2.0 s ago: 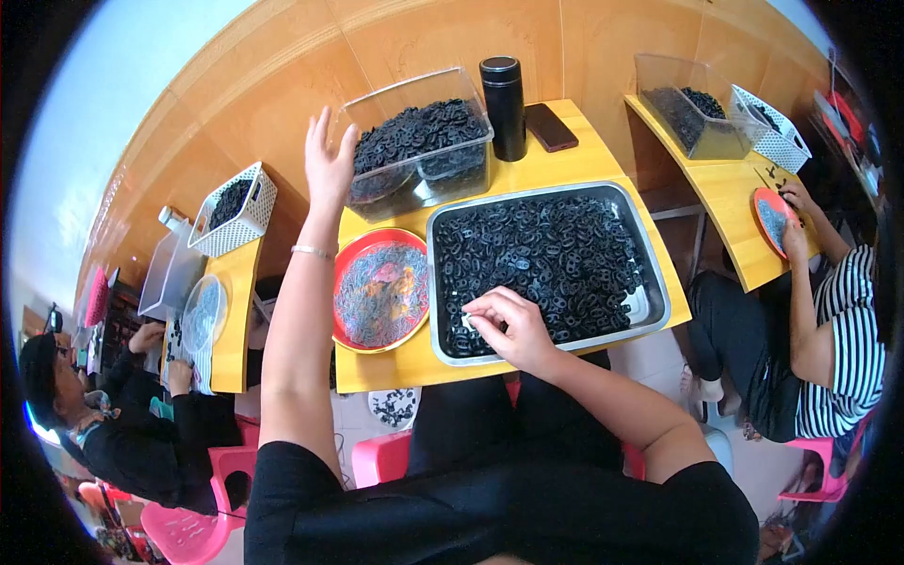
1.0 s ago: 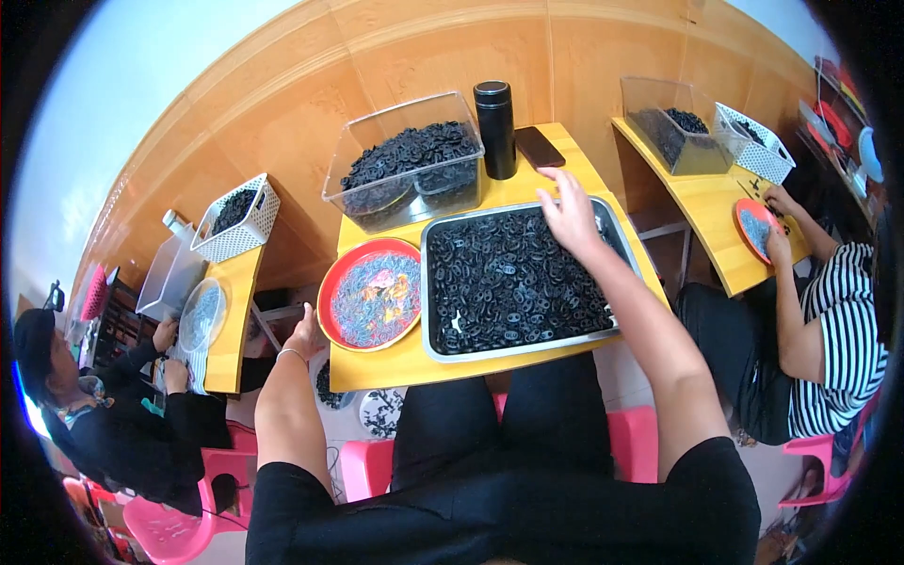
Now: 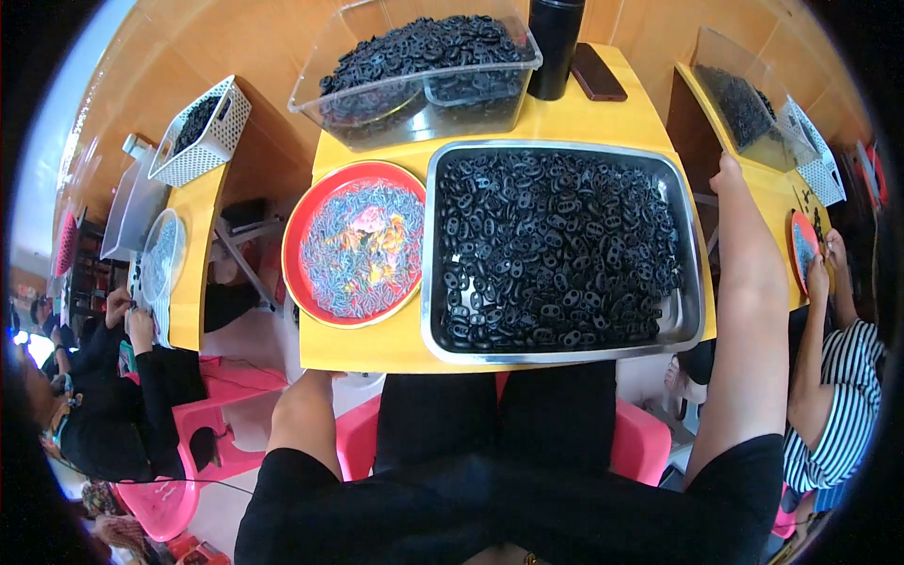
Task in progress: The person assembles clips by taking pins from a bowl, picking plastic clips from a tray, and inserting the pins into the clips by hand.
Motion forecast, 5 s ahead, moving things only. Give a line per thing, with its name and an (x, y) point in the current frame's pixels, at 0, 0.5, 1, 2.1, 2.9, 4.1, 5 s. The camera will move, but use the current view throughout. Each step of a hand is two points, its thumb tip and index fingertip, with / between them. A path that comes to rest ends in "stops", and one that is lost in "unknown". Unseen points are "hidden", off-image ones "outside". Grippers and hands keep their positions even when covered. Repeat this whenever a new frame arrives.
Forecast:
left hand: (352, 291)/(357, 288) (346, 324)/(347, 320) (310, 340)/(310, 337) (77, 324)/(121, 351) outside (366, 233)/(366, 227) (449, 275)/(454, 263)
right hand: (723, 147)/(721, 155) (742, 137)/(747, 143) (784, 141)/(786, 142) unknown

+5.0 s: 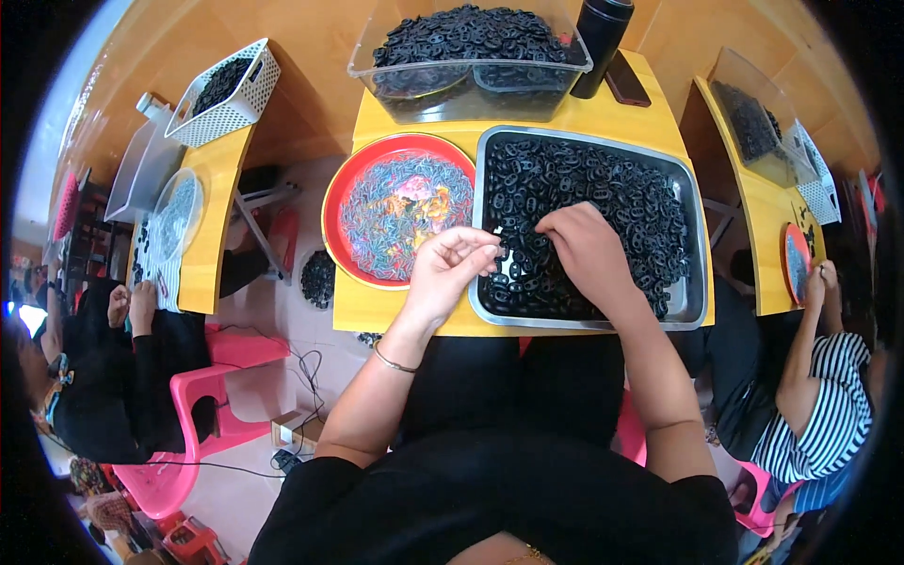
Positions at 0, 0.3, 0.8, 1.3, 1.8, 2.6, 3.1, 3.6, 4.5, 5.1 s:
black plastic clip: hidden (528, 228) (545, 249) (541, 260) (540, 262) (538, 264) (536, 265) (536, 263) (538, 268) (562, 245)
small metal pin: (500, 244) (501, 246) (534, 250) (535, 263) (535, 265) (532, 267) (533, 266) (532, 265) (535, 271) hidden
left hand: (493, 243)/(497, 233) (496, 249)/(499, 238) (531, 255)/(532, 239) (529, 267)/(528, 245) (530, 267)/(526, 244) (527, 270)/(529, 254) (527, 268)/(528, 264) (527, 268)/(527, 265) (530, 271)/(529, 269) (517, 253)/(524, 235)
right hand: (559, 231)/(557, 226) (550, 231)/(539, 225) (562, 255)/(559, 240) (555, 265)/(557, 243) (552, 269)/(555, 247) (551, 268)/(553, 248) (554, 269)/(550, 259) (553, 273)/(550, 263) (551, 271)/(548, 255) (571, 252)/(569, 238)

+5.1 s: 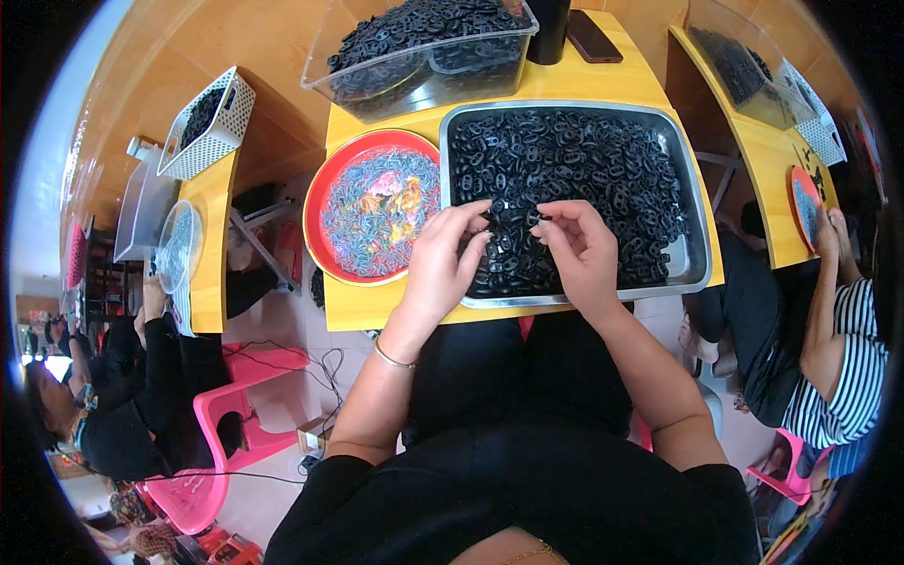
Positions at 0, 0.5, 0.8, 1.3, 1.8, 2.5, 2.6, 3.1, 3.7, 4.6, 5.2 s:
black plastic clip: (537, 219) (535, 219) (531, 219) (523, 237) (521, 246) (521, 236) (522, 234) (525, 238) stops
black plastic clip: hidden hidden (502, 222) (507, 234) (515, 245) (514, 230) (515, 230) (517, 237) stops
left hand: (492, 235)/(496, 215) (498, 238)/(508, 227) (497, 226)/(506, 213) (498, 230)/(503, 216) (509, 238)/(516, 228) (503, 231)/(511, 213) (504, 233)/(509, 214) (509, 240)/(509, 221) (511, 244)/(512, 225) (509, 239)/(509, 228) (512, 241)/(510, 234)
right hand: (547, 225)/(543, 211) (548, 224)/(544, 210) (545, 225)/(541, 210) (534, 239)/(535, 224) (531, 253)/(534, 245) (533, 244)/(532, 229) (535, 241)/(533, 226) (535, 243)/(536, 227) (534, 244)/(536, 230) stops

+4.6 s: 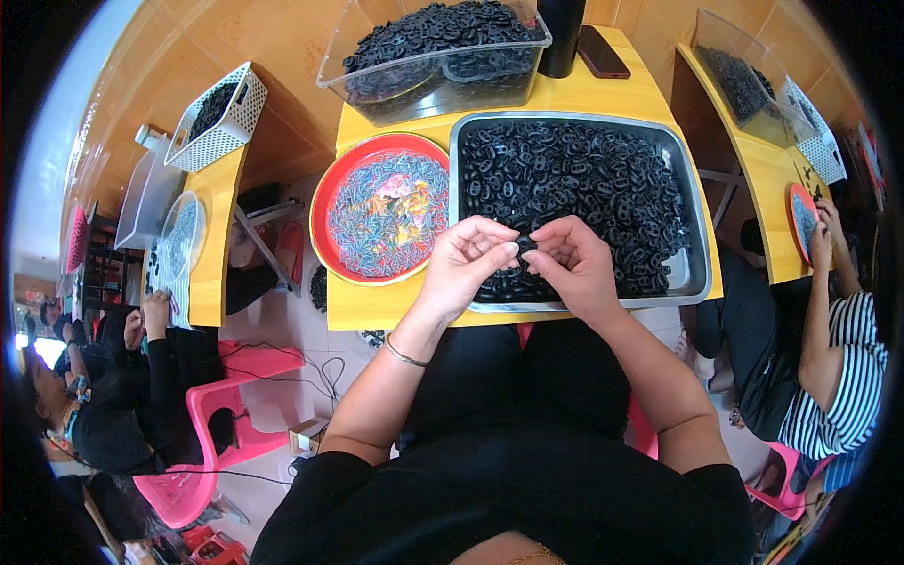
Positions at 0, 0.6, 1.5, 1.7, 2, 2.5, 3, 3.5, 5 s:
black plastic clip: (527, 244) (528, 247) (520, 266) (522, 267) (523, 268) (526, 265) (521, 258) (524, 259) hidden
black plastic clip: (523, 243) (524, 246) (517, 265) (519, 266) (522, 268) (524, 265) (520, 258) (522, 259) hidden
right hand: (533, 254)/(539, 234) (533, 254)/(539, 235) (523, 276)/(518, 248) (524, 277)/(520, 251) (523, 279)/(522, 255) (526, 277)/(522, 250) (529, 271)/(522, 237) (531, 268)/(526, 240) (535, 258)/(531, 242)

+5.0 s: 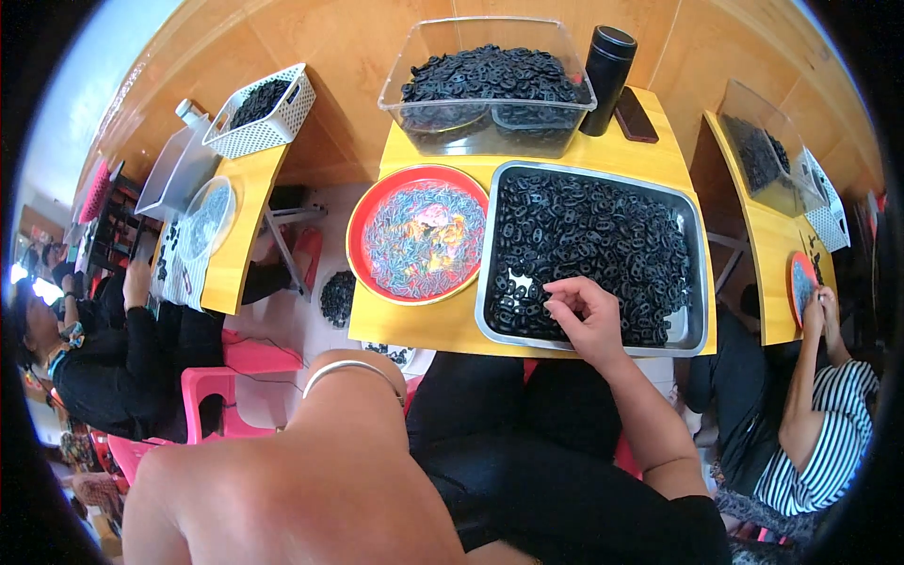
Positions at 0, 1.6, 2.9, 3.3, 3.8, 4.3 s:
left hand: outside (444, 216)/(441, 209) (493, 253)/(505, 248) (476, 240)/(493, 251) (471, 237)/(484, 256) (488, 248)/(495, 252)
right hand: (554, 301)/(553, 286) (555, 300)/(555, 289) (544, 254)/(542, 250) (547, 259)/(547, 254) (535, 271)/(535, 262) (533, 277)/(532, 267)

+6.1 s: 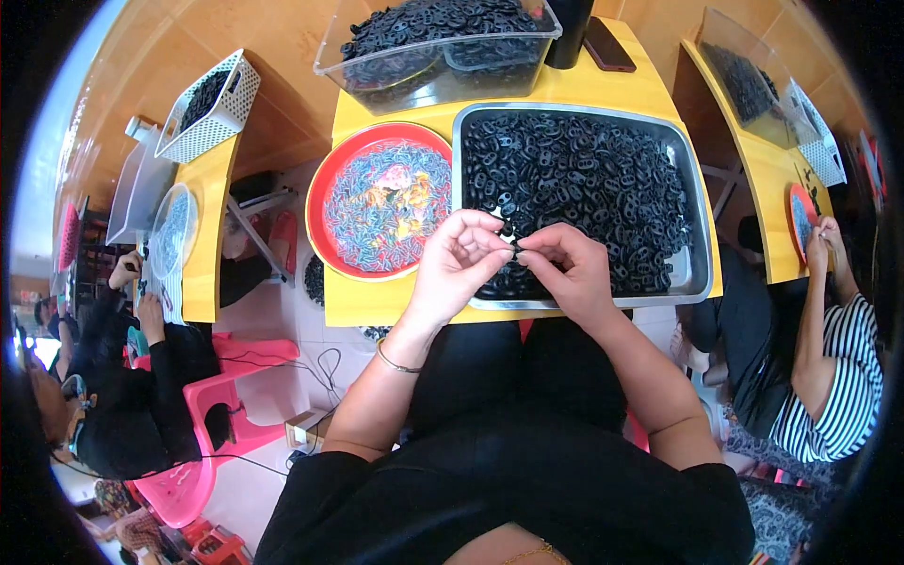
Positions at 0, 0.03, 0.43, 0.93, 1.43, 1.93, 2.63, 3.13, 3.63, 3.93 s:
black plastic clip: (516, 249) (516, 249) (520, 242) (517, 246) (534, 229) (531, 232) (536, 224) stops
left hand: (510, 251)/(502, 222) (509, 252)/(502, 222) (509, 239)/(500, 210) (510, 244)/(511, 244) (487, 236)/(510, 231) outside outside/(700, 482) (496, 194)/(498, 188) (504, 208)/(506, 197) (509, 203)/(513, 190)
right hand: (532, 251)/(531, 240) (532, 251)/(531, 240) (534, 246)/(533, 233) (530, 248)/(531, 234) (548, 231)/(543, 219) stops

